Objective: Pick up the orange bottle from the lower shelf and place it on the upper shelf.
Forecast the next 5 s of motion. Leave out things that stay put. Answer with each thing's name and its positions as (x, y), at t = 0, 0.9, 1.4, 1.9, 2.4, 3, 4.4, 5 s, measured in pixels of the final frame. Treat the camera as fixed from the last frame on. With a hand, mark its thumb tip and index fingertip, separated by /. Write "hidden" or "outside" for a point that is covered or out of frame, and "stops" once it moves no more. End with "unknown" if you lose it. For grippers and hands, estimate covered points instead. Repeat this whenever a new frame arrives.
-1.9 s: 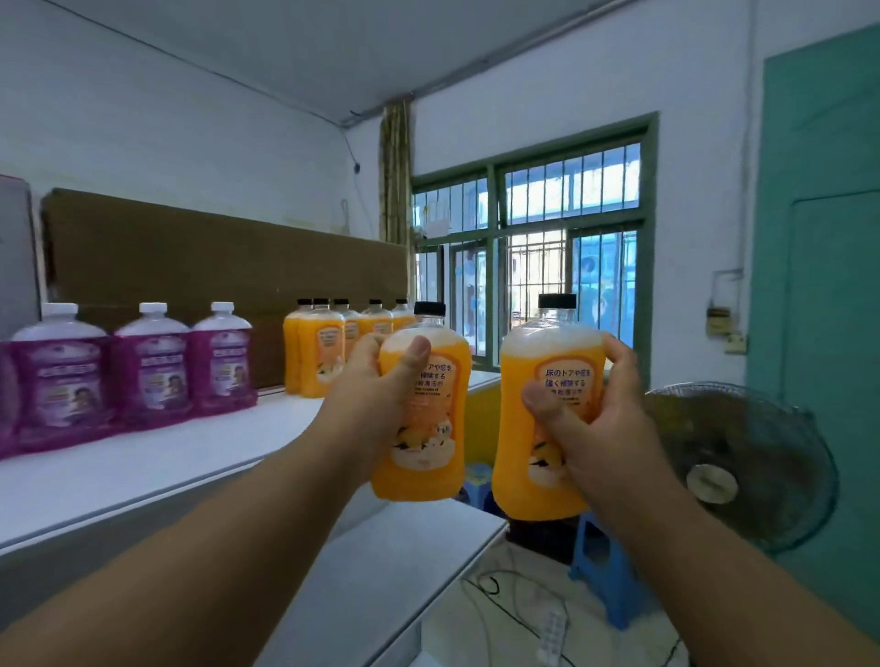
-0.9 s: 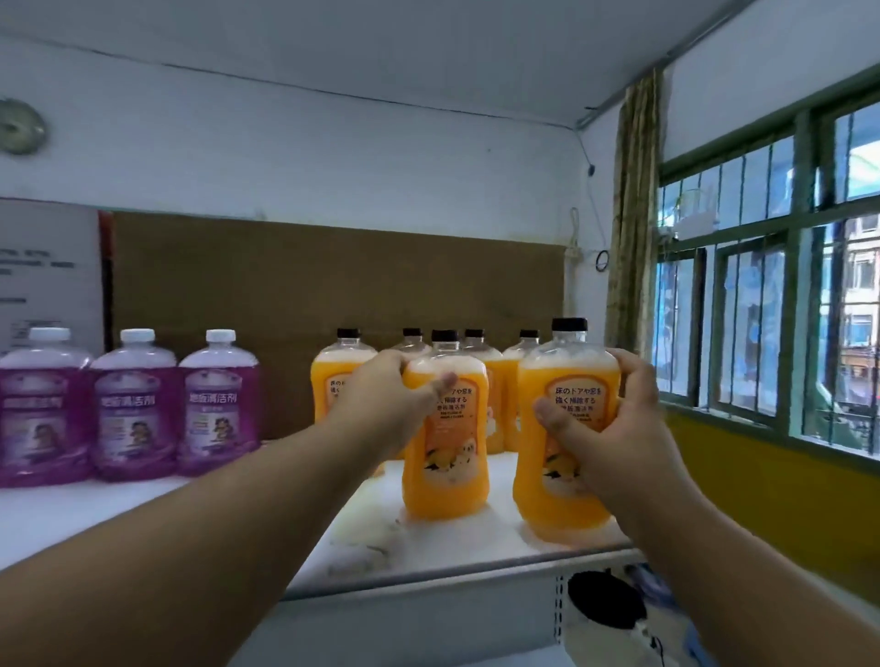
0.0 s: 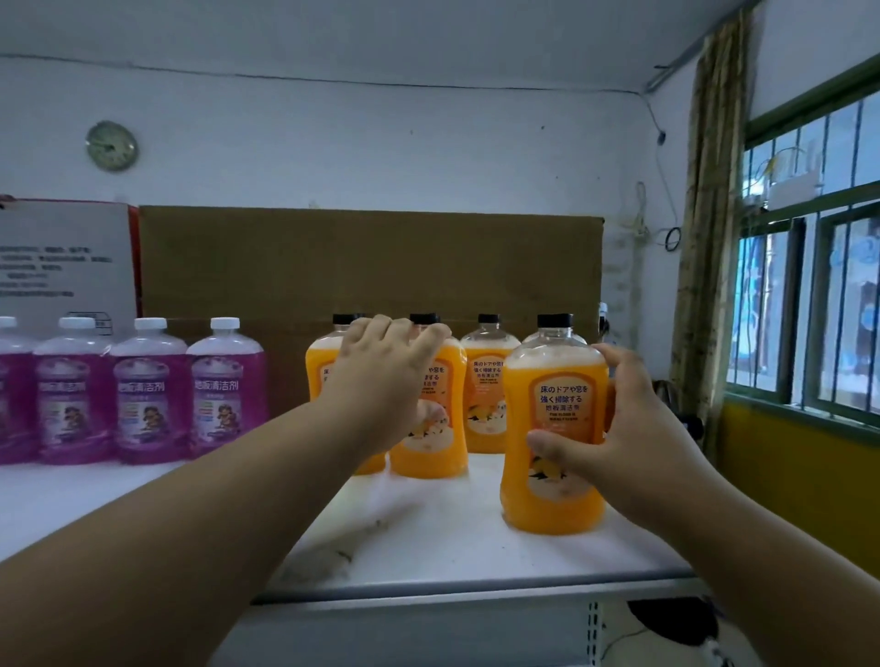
orange bottle with black cap: (553, 432) (513, 406) (498, 397) (498, 398) (498, 398) hidden hidden hidden
left hand: (449, 403)/(444, 321) (514, 509)/(480, 470) (512, 507)/(478, 485) (507, 495)/(488, 480) outside unknown
right hand: (526, 439)/(579, 339) (490, 423)/(538, 328) (478, 413)/(526, 328) (473, 394)/(520, 320) outside unknown

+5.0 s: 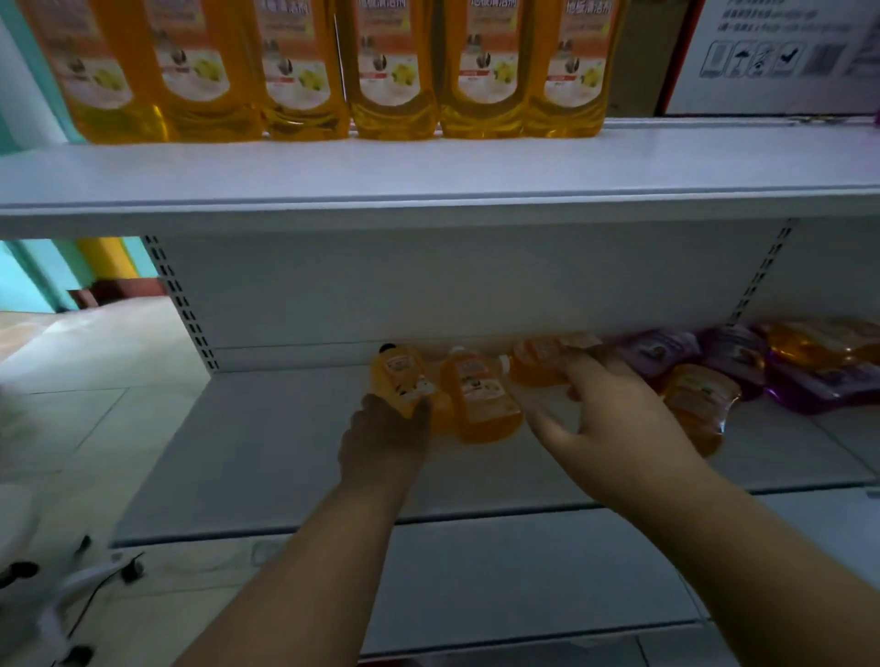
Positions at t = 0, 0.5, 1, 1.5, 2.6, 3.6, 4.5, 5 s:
orange bottle with black cap: (403, 382) (417, 388) (368, 420) (348, 436) outside (129, 179) outside outside
clear orange bottle with white cap: (478, 395) (478, 395) (471, 390) (453, 414) hidden outside outside outside
left hand: (424, 394)/(380, 406) (427, 372)/(420, 393) (391, 412)/(382, 400) (352, 436)/(359, 419) unknown
right hand: (520, 400)/(537, 364) (515, 391)/(529, 355) (464, 396)/(494, 361) (418, 445)/(478, 352) unknown

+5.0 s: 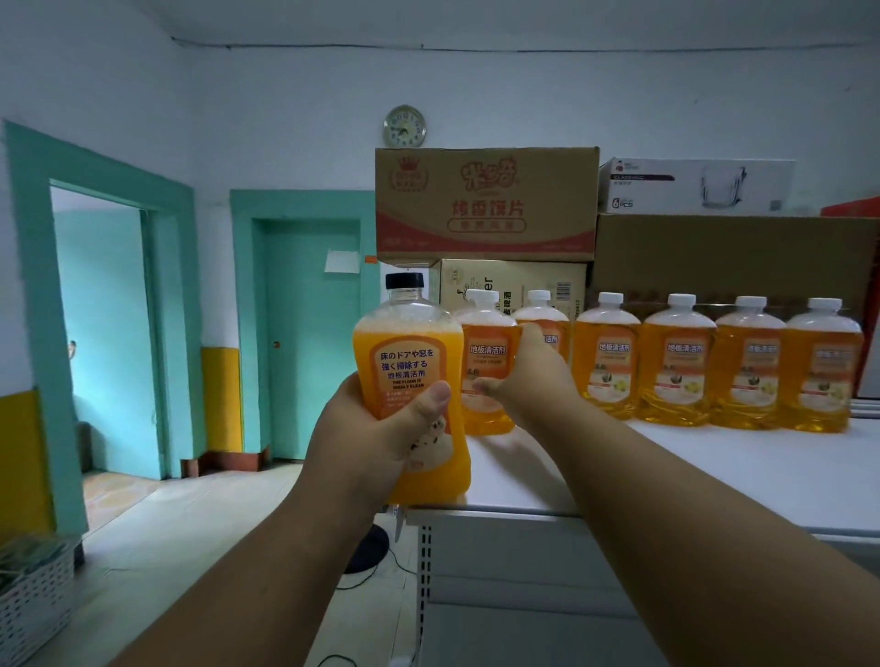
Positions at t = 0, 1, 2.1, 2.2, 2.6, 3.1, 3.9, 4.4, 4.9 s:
orange bottle with black cap: (411, 399) outside hidden hidden hidden outside outside outside outside
left hand: (438, 387)/(408, 376) outside unknown
right hand: (469, 380)/(506, 341) outside unknown

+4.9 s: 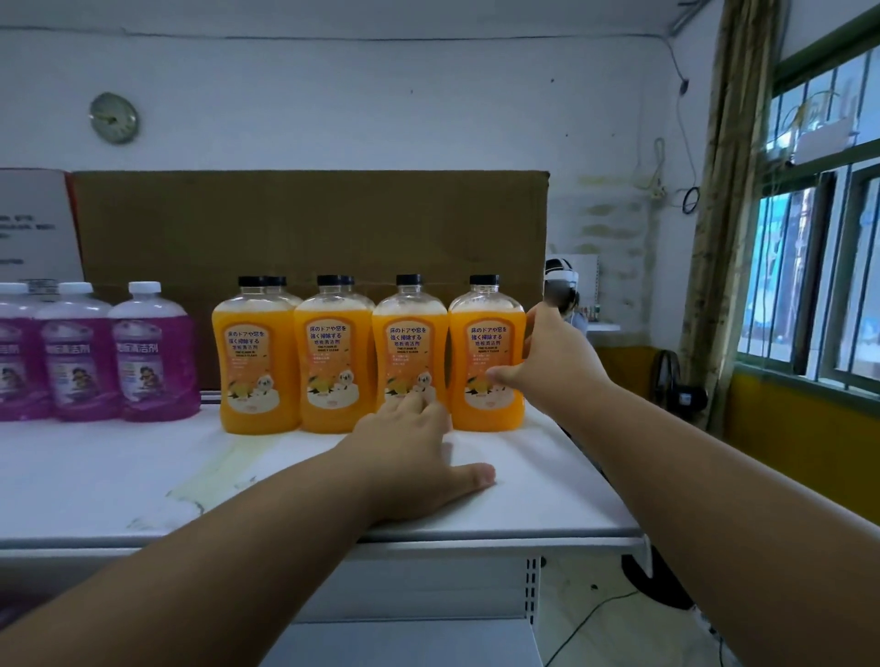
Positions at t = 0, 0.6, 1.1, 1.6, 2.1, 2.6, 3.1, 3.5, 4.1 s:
orange bottle with black cap: (485, 358) (382, 365) hidden hidden hidden hidden hidden hidden hidden
left hand: (497, 470)/(454, 417) (206, 567)/(208, 523) outside outside outside outside outside outside unknown
right hand: (480, 368)/(517, 325) (107, 417)/(154, 285) outside outside outside outside outside outside outside

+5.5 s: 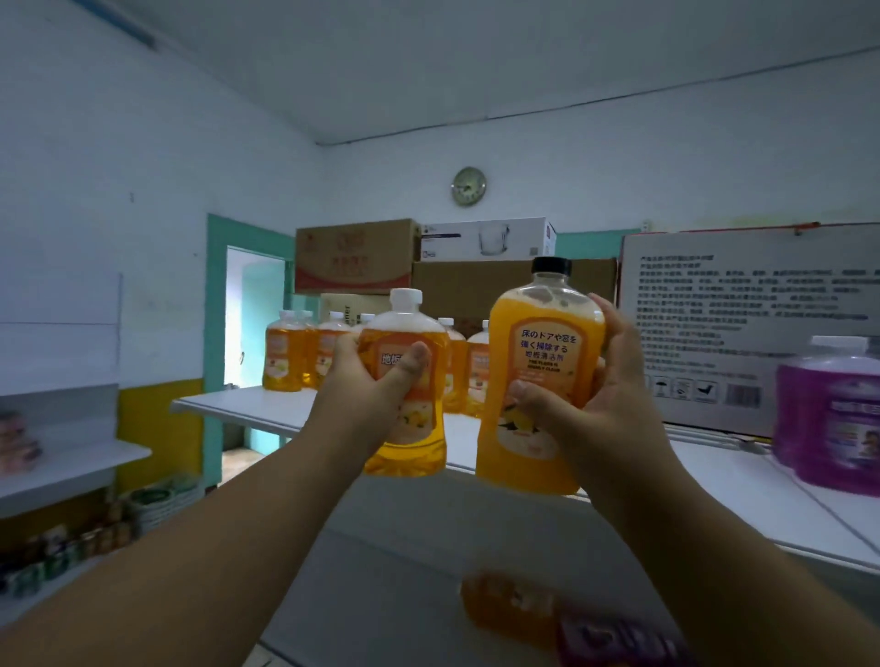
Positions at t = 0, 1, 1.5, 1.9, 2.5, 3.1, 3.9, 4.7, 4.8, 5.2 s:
clear orange bottle with white cap: (403, 389) (300, 355) (265, 349) (276, 346) (256, 338) (234, 333) hidden hidden hidden hidden
orange bottle with black cap: (542, 385) (343, 329) (321, 343) (332, 344) (331, 347) (386, 341) hidden hidden hidden outside
left hand: (422, 340)/(373, 327) (326, 346)/(315, 333) (320, 368)/(320, 311) (321, 363)/(323, 314) (313, 351)/(312, 309) (368, 396)/(387, 359) unknown
right hand: (503, 391)/(582, 293) (327, 330)/(360, 270) (304, 342)/(329, 289) (315, 343)/(338, 293) (310, 346)/(329, 298) (350, 328)/(385, 269) unknown

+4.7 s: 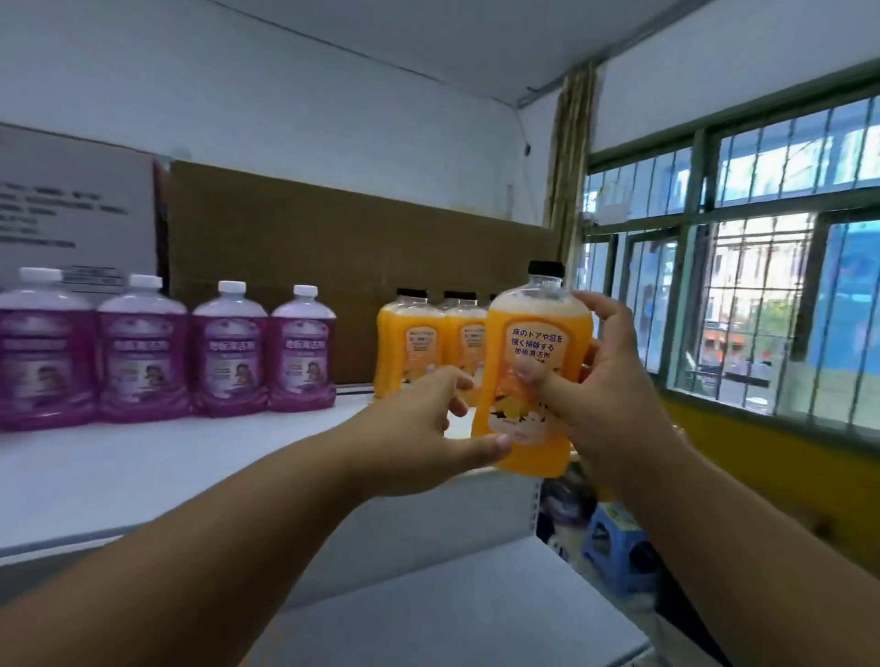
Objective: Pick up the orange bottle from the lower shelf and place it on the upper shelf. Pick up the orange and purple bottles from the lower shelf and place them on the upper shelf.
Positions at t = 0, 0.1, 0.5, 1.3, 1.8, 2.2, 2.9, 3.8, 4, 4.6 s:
orange bottle with black cap: (531, 377) (490, 372) (442, 375) (424, 363) (416, 358) (416, 358) (416, 358) hidden hidden hidden
orange bottle with black cap: hidden (245, 620) (245, 620) (245, 620) (245, 620) (245, 620) (245, 620) outside outside hidden
left hand: (517, 437)/(485, 384) (479, 426)/(448, 381) (451, 427)/(434, 390) (432, 411)/(393, 405) (451, 408)/(417, 386) (475, 643)/(425, 587) outside outside outside unknown
right hand: (515, 361)/(570, 289) (472, 357)/(522, 291) (435, 358)/(464, 306) (420, 354)/(450, 301) (436, 347)/(460, 292) (451, 548)/(448, 455) outside/(240, 638) outside outside outside

